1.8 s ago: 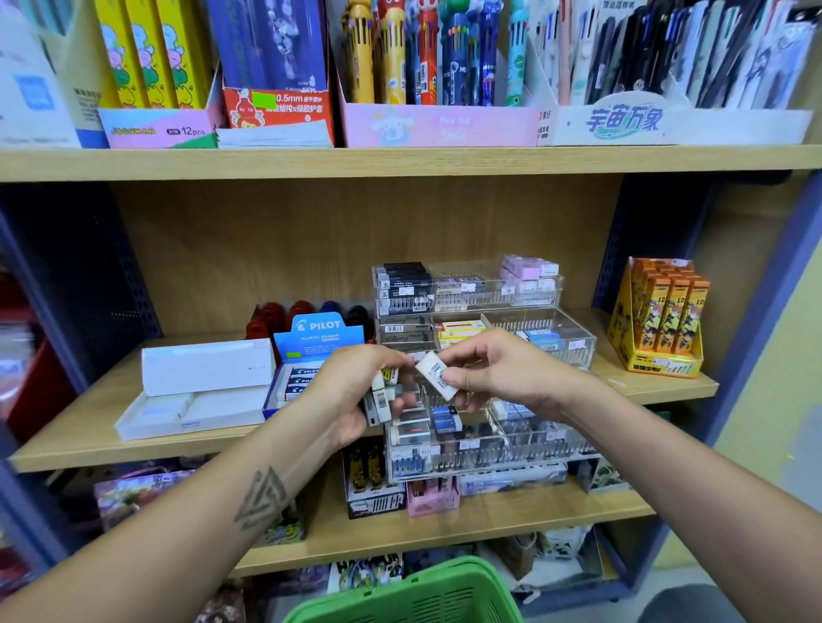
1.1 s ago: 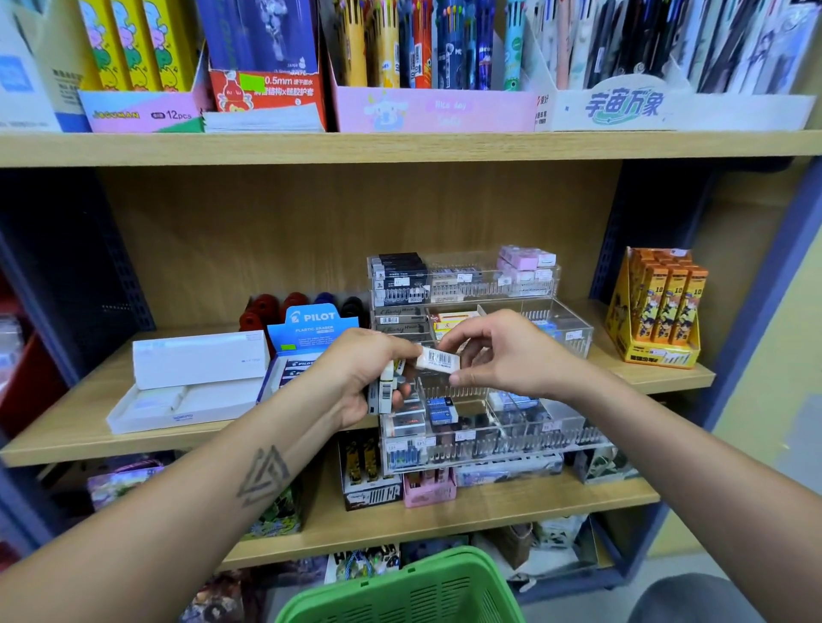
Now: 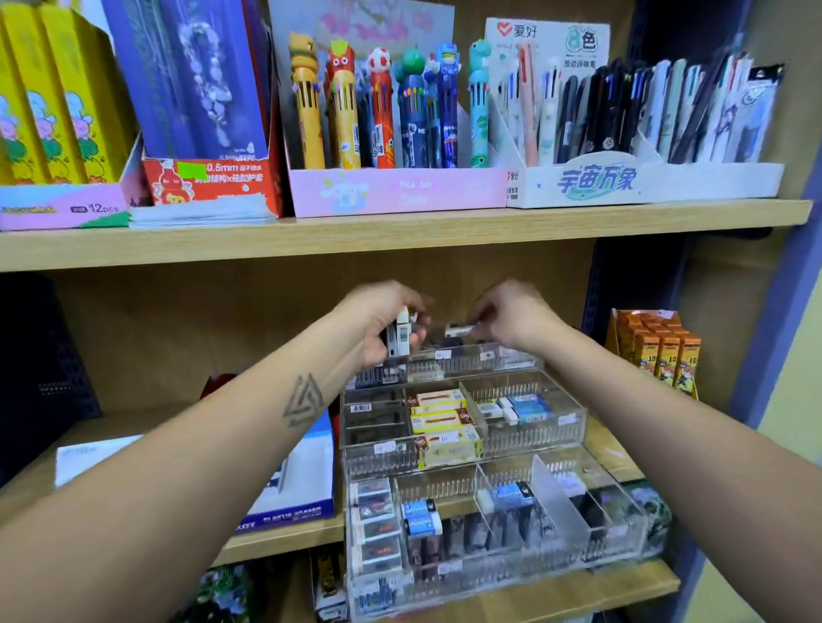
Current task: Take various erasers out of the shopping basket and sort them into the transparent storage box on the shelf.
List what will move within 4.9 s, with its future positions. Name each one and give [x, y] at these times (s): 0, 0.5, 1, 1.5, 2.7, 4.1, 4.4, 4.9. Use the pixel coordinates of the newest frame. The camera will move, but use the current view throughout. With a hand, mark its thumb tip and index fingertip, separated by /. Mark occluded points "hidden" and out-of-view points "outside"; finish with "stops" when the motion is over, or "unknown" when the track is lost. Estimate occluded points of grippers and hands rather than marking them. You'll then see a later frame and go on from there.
handful of mostly white erasers: [401, 334] [384, 352] [389, 394] [387, 415] [425, 432] [477, 472] [467, 478] [427, 474]
pale blue eraser: hidden [410, 337] [422, 375] [431, 377] hidden hidden hidden hidden
yellow and white eraser: hidden hidden hidden hidden hidden [516, 435] [514, 444] [495, 431]
left hand: [421, 313]/[431, 309] [410, 332]/[424, 322] [424, 368]/[430, 361] [423, 382]/[429, 370] [481, 403]/[475, 404] [536, 447]/[531, 444] [513, 450]/[521, 446] [482, 444]/[485, 445]
right hand: [470, 334]/[469, 322] [467, 332]/[456, 332] [441, 387]/[434, 360] [445, 383]/[436, 352] [464, 428]/[464, 384] [583, 503]/[584, 489] [565, 475]/[552, 459] [508, 447]/[488, 403]

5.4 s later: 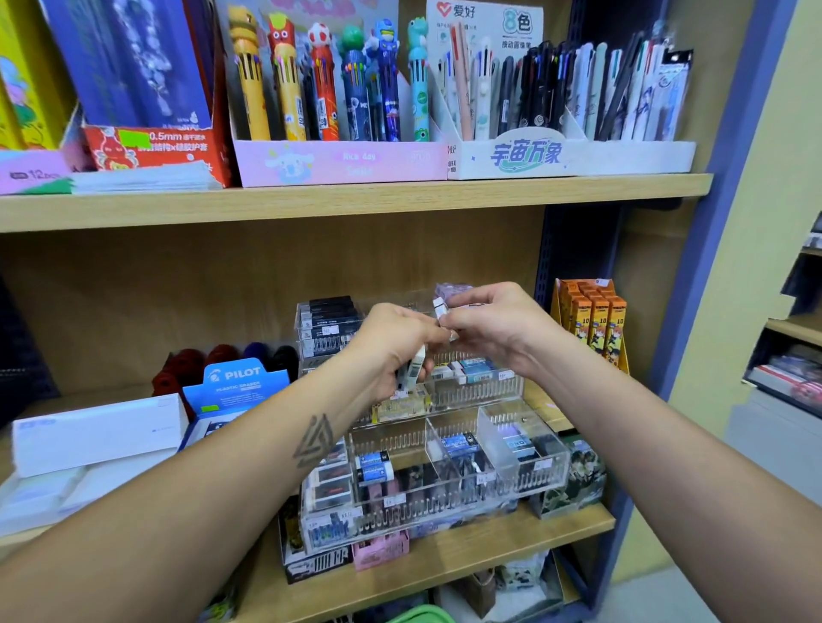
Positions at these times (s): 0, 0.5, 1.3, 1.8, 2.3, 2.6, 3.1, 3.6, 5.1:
handful of mostly white erasers: [410, 372] [372, 365] [377, 368] [367, 369] [365, 354] [373, 353] [367, 361] [376, 371] hidden
yellow and white eraser: [441, 308] [441, 371] stops
yellow and white eraser: hidden hidden hidden [396, 335] [439, 361] [439, 374] [438, 373] hidden [441, 370]
cream eraser with black print: hidden hidden hidden hidden [378, 344] [387, 343] [385, 351] [397, 355] hidden
left hand: [444, 341]/[442, 339] [401, 341]/[407, 339] [388, 343]/[408, 339] [372, 342]/[395, 350] [370, 342]/[375, 335] [385, 343]/[386, 332] [383, 344]/[398, 342] [391, 352]/[402, 343] [350, 315]/[345, 293]
right hand: [439, 330]/[448, 312] [452, 378]/[438, 363] [398, 349]/[392, 333] [398, 360]/[398, 340] [445, 368]/[443, 352] [447, 389]/[446, 374] [459, 390]/[451, 383] [408, 371]/[401, 349] [421, 315]/[424, 309]

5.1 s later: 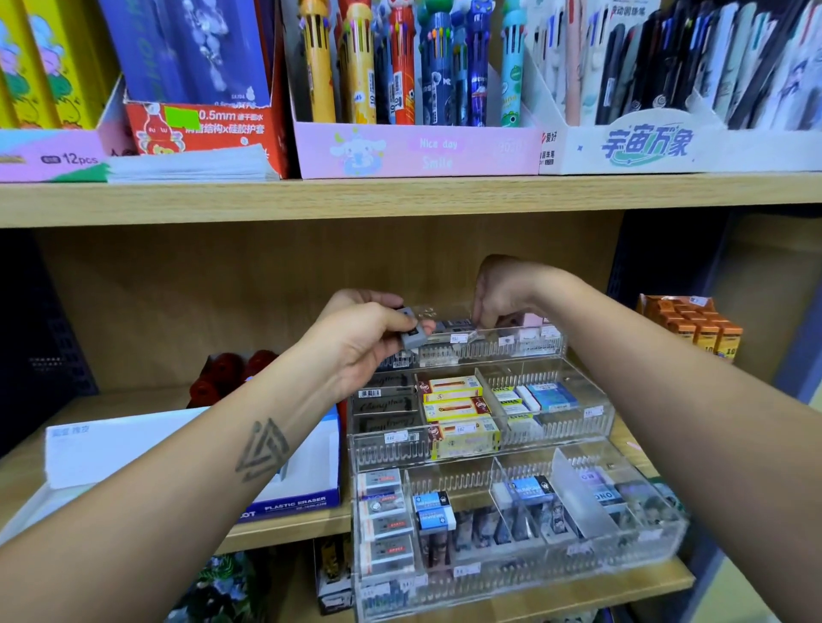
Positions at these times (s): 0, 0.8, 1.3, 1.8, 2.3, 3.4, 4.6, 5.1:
grey-sleeved eraser: [411, 329] [419, 342] [442, 318] [436, 312] hidden hidden hidden hidden
left hand: [412, 331]/[406, 304] [427, 342]/[416, 315] [434, 312]/[423, 306] [399, 329]/[416, 328] [392, 331]/[412, 327] [287, 622]/[295, 615] outside outside
right hand: [486, 331]/[487, 324] [477, 325]/[457, 320] [446, 328]/[446, 307] [446, 312]/[441, 302] [444, 332]/[432, 333] outside outside outside

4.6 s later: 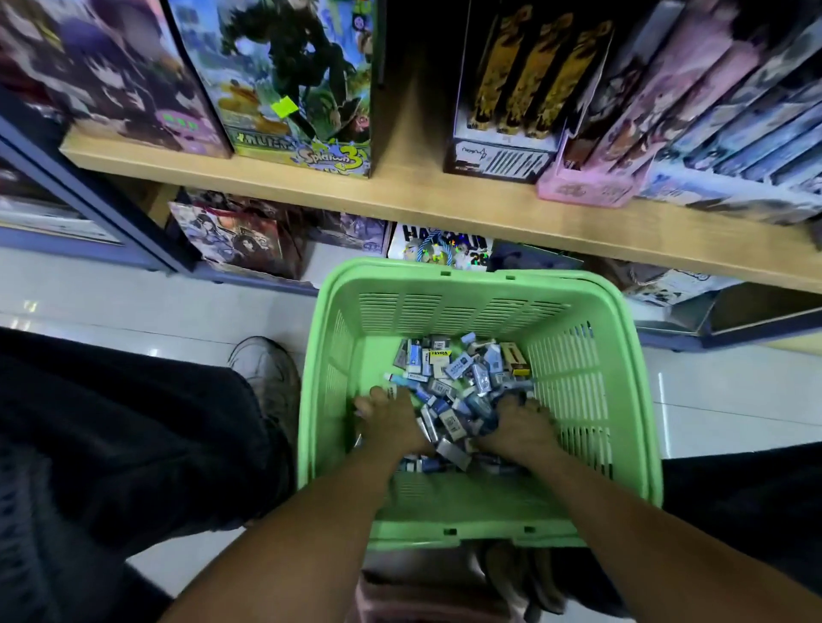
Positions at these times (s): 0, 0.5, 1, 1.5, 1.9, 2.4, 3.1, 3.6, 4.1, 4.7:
handful of assorted blue and white erasers: hidden [455, 421] [437, 424] [437, 421] [431, 409] [430, 399] [461, 356] [484, 313] hidden hidden
yellow Lyra eraser: hidden hidden hidden hidden hidden [476, 376] [497, 331] [543, 296] hidden hidden
left hand: [438, 450]/[400, 391] [457, 458]/[428, 400] [463, 425]/[427, 392] [462, 417]/[433, 393] [454, 393]/[434, 390] [461, 393]/[425, 373] [502, 371]/[490, 343] [527, 338]/[531, 300] unknown
right hand: [468, 435]/[510, 406] [450, 444]/[484, 402] [459, 453]/[470, 399] [447, 443]/[460, 398] [439, 437]/[441, 382] [478, 383]/[478, 377] [506, 339]/[508, 326] [544, 323]/[550, 283] unknown

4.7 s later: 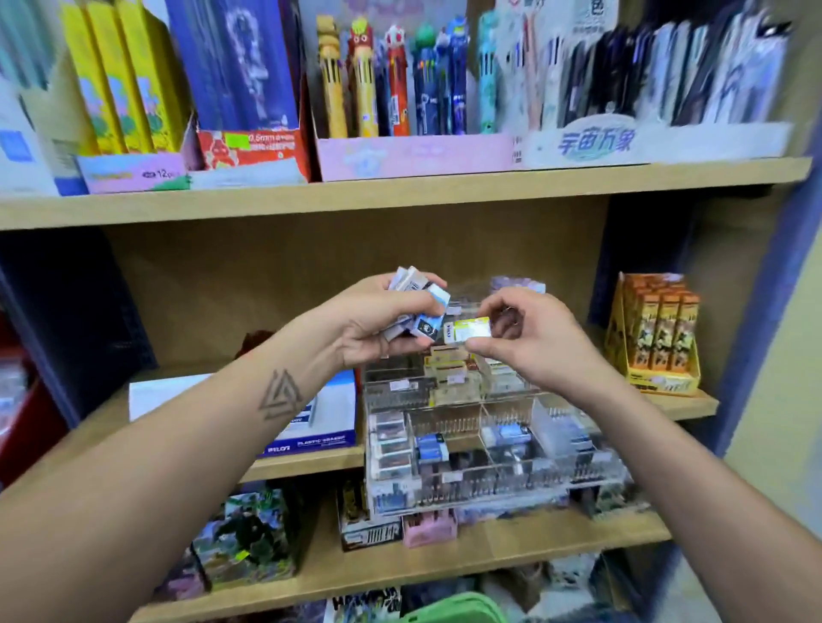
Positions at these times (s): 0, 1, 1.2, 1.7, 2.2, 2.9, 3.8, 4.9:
handful of assorted blue and white erasers: [407, 298] [432, 321] [433, 320] [435, 317] [456, 347] [455, 402] [447, 363] [497, 372]
yellow Lyra eraser: [467, 330] [495, 355] [499, 354] [499, 354] [499, 354] [499, 354] hidden hidden
blue and black sleeved eraser: [430, 312] [455, 330] [458, 331] [469, 327] [520, 397] hidden [514, 430] [514, 430]
lavender-blue eraser: hidden hidden hidden hidden [480, 350] [483, 406] [498, 374] [577, 397]
navy and white Pilot eraser: hidden hidden hidden hidden hidden hidden [461, 389] [506, 400]
left hand: [446, 311]/[451, 288] [466, 327]/[466, 309] [465, 325]/[464, 308] [465, 319]/[463, 303] [492, 372]/[495, 344] [488, 437]/[488, 407] [482, 373]/[479, 365] [530, 391]/[523, 385]
right hand: [471, 345]/[481, 321] [503, 347]/[500, 343] [479, 332]/[464, 302] [475, 347]/[470, 309] [539, 406]/[516, 399] [517, 428]/[500, 420] [514, 372]/[498, 370] [584, 398]/[577, 380]

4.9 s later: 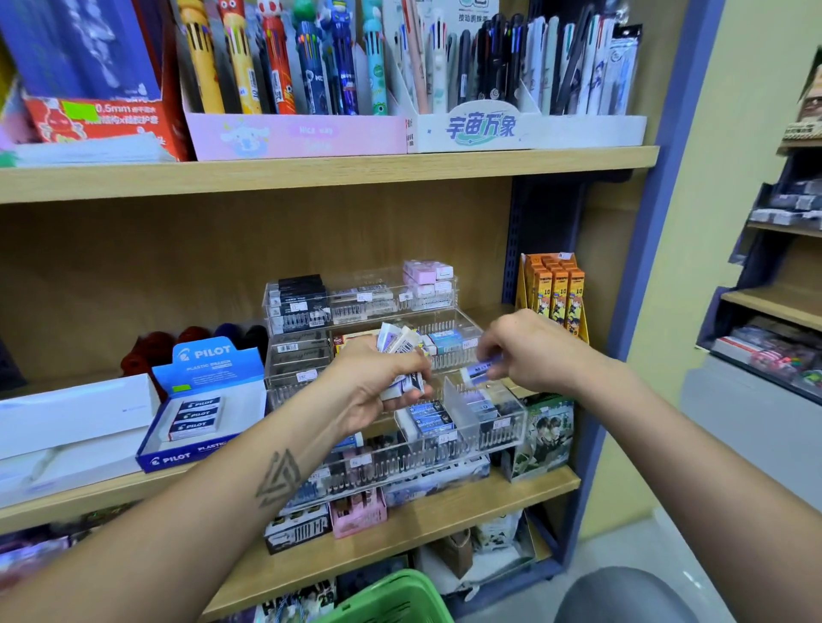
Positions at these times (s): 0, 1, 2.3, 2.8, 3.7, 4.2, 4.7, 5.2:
handful of assorted blue and white erasers: [401, 356] [386, 376] [87, 412] [116, 434] [131, 429] [161, 383] [285, 288] [319, 273]
lavender-blue eraser: [479, 372] [479, 401] stops
navy and white Pilot eraser: [411, 382] [418, 388] [175, 392] hidden hidden hidden hidden hidden
white eraser with black logo and barcode: hidden hidden hidden hidden [188, 390] [227, 366] [367, 277] [380, 290]
left hand: [432, 371]/[427, 366] [424, 382]/[432, 377] [129, 419]/[127, 412] [134, 447]/[135, 447] [159, 393]/[187, 399] [203, 377]/[213, 365] [303, 288]/[311, 287] [341, 273]/[332, 273]
right hand: [485, 372]/[479, 357] [437, 393]/[409, 354] [188, 407]/[181, 389] [191, 436]/[185, 434] [198, 381]/[199, 376] [242, 378]/[241, 358] [374, 286]/[377, 269] [388, 289]/[383, 283]

